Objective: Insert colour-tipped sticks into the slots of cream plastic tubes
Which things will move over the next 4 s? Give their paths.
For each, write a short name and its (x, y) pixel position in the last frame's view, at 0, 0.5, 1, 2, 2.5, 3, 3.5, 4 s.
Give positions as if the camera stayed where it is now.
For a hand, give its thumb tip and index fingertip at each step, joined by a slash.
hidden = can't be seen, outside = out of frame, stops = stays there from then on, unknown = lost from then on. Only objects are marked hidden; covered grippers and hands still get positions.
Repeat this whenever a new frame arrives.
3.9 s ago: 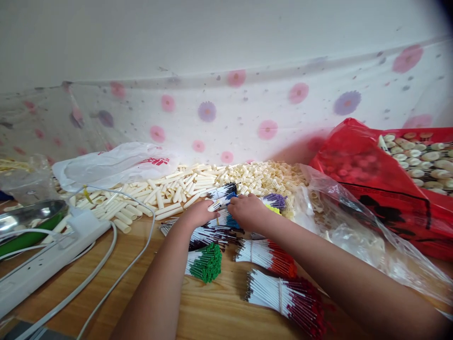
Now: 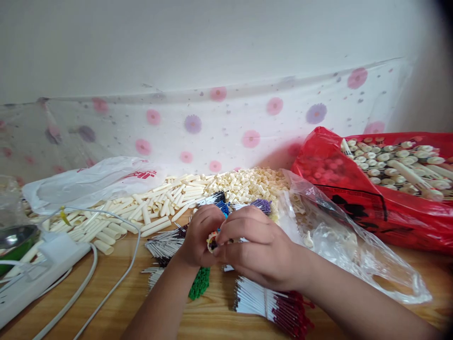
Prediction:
right hand: (228, 257)/(220, 262) (225, 253)/(217, 248) (228, 246)/(226, 250) (227, 243)/(218, 238) (226, 243)/(221, 244) (226, 241)/(224, 244) (228, 241)/(227, 244) (225, 247)/(224, 242)

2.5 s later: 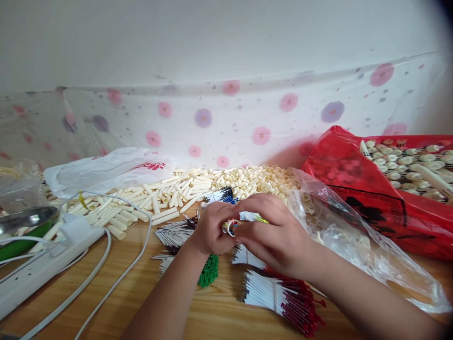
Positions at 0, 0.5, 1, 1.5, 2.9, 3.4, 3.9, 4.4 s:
cream slotted plastic tube with coloured sticks: (231, 228) (232, 225) (234, 226) (233, 230) (235, 209) (235, 216) (232, 228) (231, 228)
left hand: (245, 234)/(241, 225) (246, 233)/(243, 225) (245, 232)/(240, 226) (248, 240)/(241, 224) (238, 216)/(240, 212) (240, 219)/(240, 215) (241, 221)/(240, 219) (243, 224)/(241, 221)
right hand: (243, 234)/(238, 235) (242, 232)/(239, 235) (244, 233)/(242, 236) (241, 239)/(240, 233) (247, 214)/(242, 208) (249, 219)/(242, 214) (242, 232)/(239, 231) (240, 232)/(237, 233)

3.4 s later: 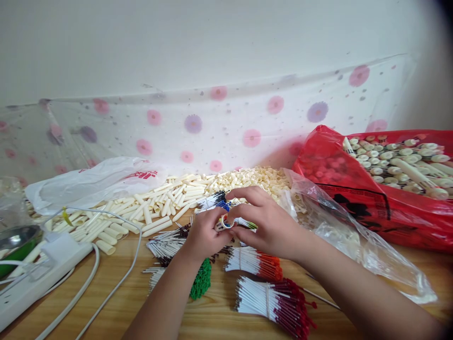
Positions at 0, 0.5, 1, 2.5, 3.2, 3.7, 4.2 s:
cream slotted plastic tube with coloured sticks: (224, 223) (219, 236) (219, 236) (223, 234) (221, 236) (224, 235) (226, 229)
left hand: (229, 225)/(229, 221) (229, 228)/(227, 226) (231, 231)/(229, 228) (230, 227)/(231, 222) (229, 229)/(225, 226) (231, 231)/(233, 222) (234, 233)/(233, 232)
right hand: (235, 226)/(228, 221) (226, 241)/(224, 240) (225, 241)/(222, 241) (233, 235)/(232, 237) (236, 237)/(232, 237) (235, 233)/(232, 237) (233, 238)/(231, 230)

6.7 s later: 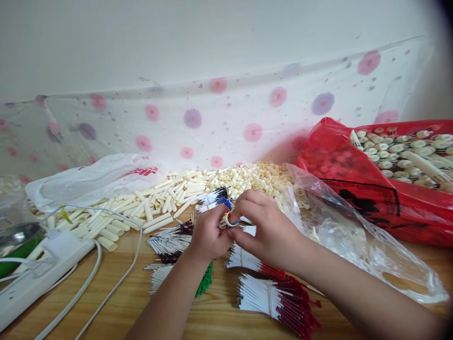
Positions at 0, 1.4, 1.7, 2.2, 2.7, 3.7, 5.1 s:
cream slotted plastic tube with coloured sticks: (230, 219) (220, 239) (221, 239) (220, 243) (220, 243) (221, 240) (180, 204)
left hand: (235, 224)/(227, 226) (230, 231)/(225, 231) (230, 232)/(225, 231) (230, 233)/(226, 233) (239, 264)/(226, 236) (234, 237)/(227, 233) (190, 203)/(186, 211)
right hand: (234, 228)/(232, 226) (240, 244)/(228, 247) (237, 249)/(231, 253) (233, 257)/(227, 257) (230, 261)/(227, 257) (230, 247)/(228, 249) (219, 252)/(218, 249)

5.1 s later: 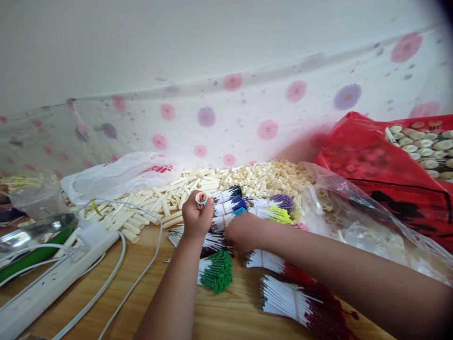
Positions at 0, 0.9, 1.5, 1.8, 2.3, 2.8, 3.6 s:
cream slotted plastic tube with coloured sticks: (201, 200) (229, 207) (233, 219) (226, 218) (232, 205) (238, 209) (240, 228)
white stick with light blue tip: hidden (248, 228) (251, 221) (248, 220) (255, 209) (257, 234) (260, 218)
left hand: (210, 199)/(206, 207) (238, 212)/(235, 212) (236, 232)/(235, 231) (228, 232)/(227, 230) (250, 218)/(242, 217) (260, 222)/(253, 221) (255, 220)/(253, 216)
right hand: (238, 250)/(236, 246) (263, 226)/(264, 231) (262, 223)/(261, 228) (259, 219)/(248, 207) (254, 219)/(249, 202) (263, 222)/(266, 195) (277, 230)/(269, 230)

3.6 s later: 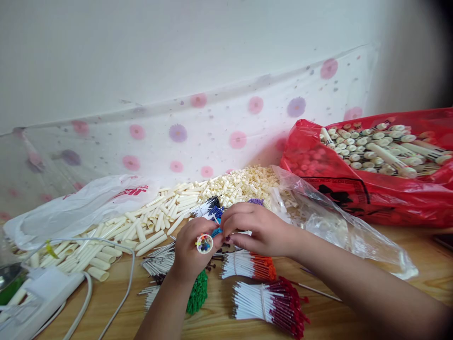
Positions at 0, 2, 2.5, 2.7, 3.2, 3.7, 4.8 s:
cream slotted plastic tube with coloured sticks: (205, 244) hidden (211, 266) (213, 264) (218, 264) (218, 260) (230, 242)
right hand: (230, 240)/(224, 242) (223, 283)/(216, 286) (219, 272)/(218, 276) (221, 269)/(221, 271) (225, 272)/(223, 273) (222, 264)/(227, 269) (322, 287)/(326, 290)

